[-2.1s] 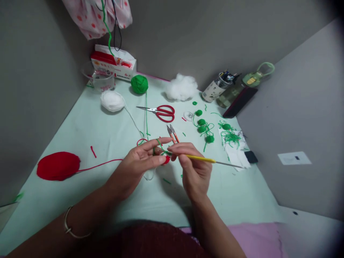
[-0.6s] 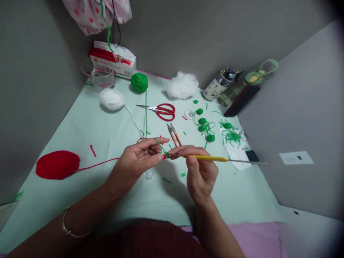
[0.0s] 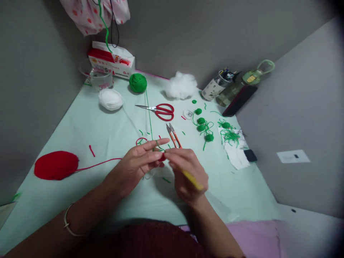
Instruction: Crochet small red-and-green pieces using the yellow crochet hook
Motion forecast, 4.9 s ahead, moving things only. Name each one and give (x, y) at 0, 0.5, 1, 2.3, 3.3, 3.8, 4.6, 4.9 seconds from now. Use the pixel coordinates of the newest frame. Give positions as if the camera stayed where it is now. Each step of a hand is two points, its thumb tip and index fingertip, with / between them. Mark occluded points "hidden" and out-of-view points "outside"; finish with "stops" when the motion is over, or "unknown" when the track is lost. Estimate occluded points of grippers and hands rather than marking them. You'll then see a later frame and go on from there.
yellow crochet hook: (193, 181) (184, 174) (200, 151) (177, 181) (197, 170) (201, 154) (200, 144) (203, 145)
right hand: (173, 162)/(166, 156) (167, 158)/(160, 152) (180, 149)/(172, 148) (168, 158)/(158, 152) (173, 159)/(163, 154) (181, 149)/(173, 148) (187, 144)/(177, 147) (188, 146)/(179, 149)

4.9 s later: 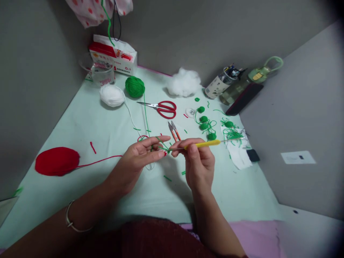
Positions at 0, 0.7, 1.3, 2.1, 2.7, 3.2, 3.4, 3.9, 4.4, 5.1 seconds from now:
yellow crochet hook: (207, 143) (205, 146) (198, 151) (160, 185) (153, 181) (152, 179) (148, 174) (137, 166) (137, 165) (141, 167)
small red-and-green crochet piece: (166, 152) (169, 157) (170, 155) (159, 154) (165, 156) (160, 155) (157, 152) (147, 141) (148, 142) (151, 145)
orange thread snips: (174, 131) (174, 131) (174, 131) (174, 131) (174, 131) (174, 131) (176, 129) (175, 134) (160, 147) (160, 148)
left hand: (167, 150)/(169, 138) (171, 151)/(170, 138) (165, 148)/(169, 139) (164, 144)/(164, 136) (166, 148)/(167, 138) (163, 146)/(165, 136) (161, 143)/(162, 132) (151, 132)/(154, 121) (150, 132)/(152, 121) (153, 135)/(154, 125)
right hand: (191, 144)/(182, 147) (188, 145)/(178, 146) (172, 151)/(175, 148) (164, 164)/(154, 158) (167, 150)/(164, 155) (171, 150)/(167, 154) (177, 140)/(176, 139) (185, 137)/(176, 139) (166, 147)/(158, 158) (165, 148)/(160, 158)

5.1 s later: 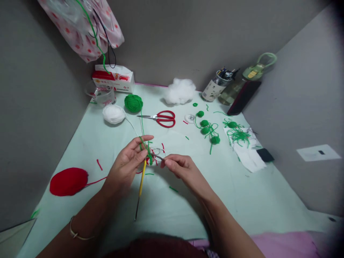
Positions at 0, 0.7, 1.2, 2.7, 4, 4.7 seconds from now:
yellow crochet hook: (142, 182) (142, 182) (142, 188) hidden outside outside
small red-and-green crochet piece: (149, 158) (148, 156) (151, 160) outside outside outside
orange thread snips: (162, 159) (175, 145) (175, 138) stops
left hand: (150, 149)/(152, 138) (150, 146)/(150, 138) (153, 153)/(153, 146) unknown
right hand: (163, 160)/(161, 170) (175, 151)/(179, 137) (183, 150)/(179, 139) outside outside outside

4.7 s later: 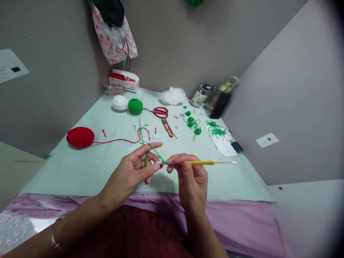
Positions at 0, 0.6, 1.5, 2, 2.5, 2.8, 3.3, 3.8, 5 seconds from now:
yellow crochet hook: (201, 163) (174, 207) (196, 168) (209, 169) (208, 168) (179, 197) (201, 161) (174, 202) (203, 162)
small red-and-green crochet piece: (161, 164) (164, 167) (167, 167) (165, 168) (165, 166) (163, 166) (167, 166) (163, 174) (164, 168)
left hand: (164, 162)/(162, 145) (166, 167)/(164, 146) (167, 162)/(169, 147) (167, 165)/(168, 150) (167, 162)/(168, 147) (168, 162)/(170, 150) (169, 163)/(171, 151) (167, 165)/(166, 147) (166, 165)/(168, 152)
right hand: (183, 160)/(174, 162) (166, 176)/(158, 170) (179, 162)/(171, 162) (186, 166)/(176, 165) (186, 164)/(176, 165) (169, 173)/(164, 164) (187, 160)/(178, 161) (168, 176)/(161, 167) (188, 163)/(177, 164)

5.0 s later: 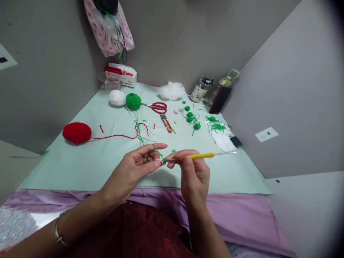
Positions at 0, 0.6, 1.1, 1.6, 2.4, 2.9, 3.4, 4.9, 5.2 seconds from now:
yellow crochet hook: (201, 156) (201, 158) (197, 193) (209, 179) (198, 185) (187, 186) (200, 154) (201, 158) (204, 162)
right hand: (186, 156)/(175, 158) (185, 157)/(174, 157) (174, 174)/(163, 170) (181, 170)/(172, 166) (175, 169)/(166, 164) (170, 166)/(164, 160) (185, 154)/(177, 157) (180, 156)/(172, 156) (182, 159)/(172, 159)

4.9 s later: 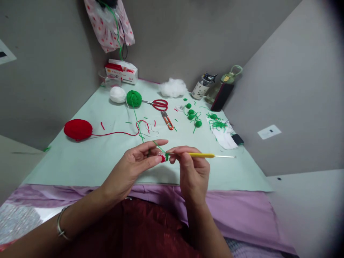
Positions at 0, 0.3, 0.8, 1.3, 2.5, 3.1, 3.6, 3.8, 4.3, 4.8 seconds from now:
yellow crochet hook: (202, 155) (205, 158) (208, 161) (209, 162) (212, 163) (208, 161) (200, 152) (198, 176) (197, 164) (198, 162)
small red-and-green crochet piece: (164, 158) (161, 158) (160, 156) (158, 152) (159, 155) (158, 155) (162, 159) (160, 158) (163, 158) (164, 158)
right hand: (181, 152)/(173, 152) (183, 156)/(173, 155) (185, 156)/(174, 157) (183, 155)/(176, 152) (184, 157)/(175, 156) (184, 155)/(175, 154) (185, 153)/(175, 155) (173, 165)/(165, 160) (174, 156)/(167, 154) (179, 156)/(170, 156)

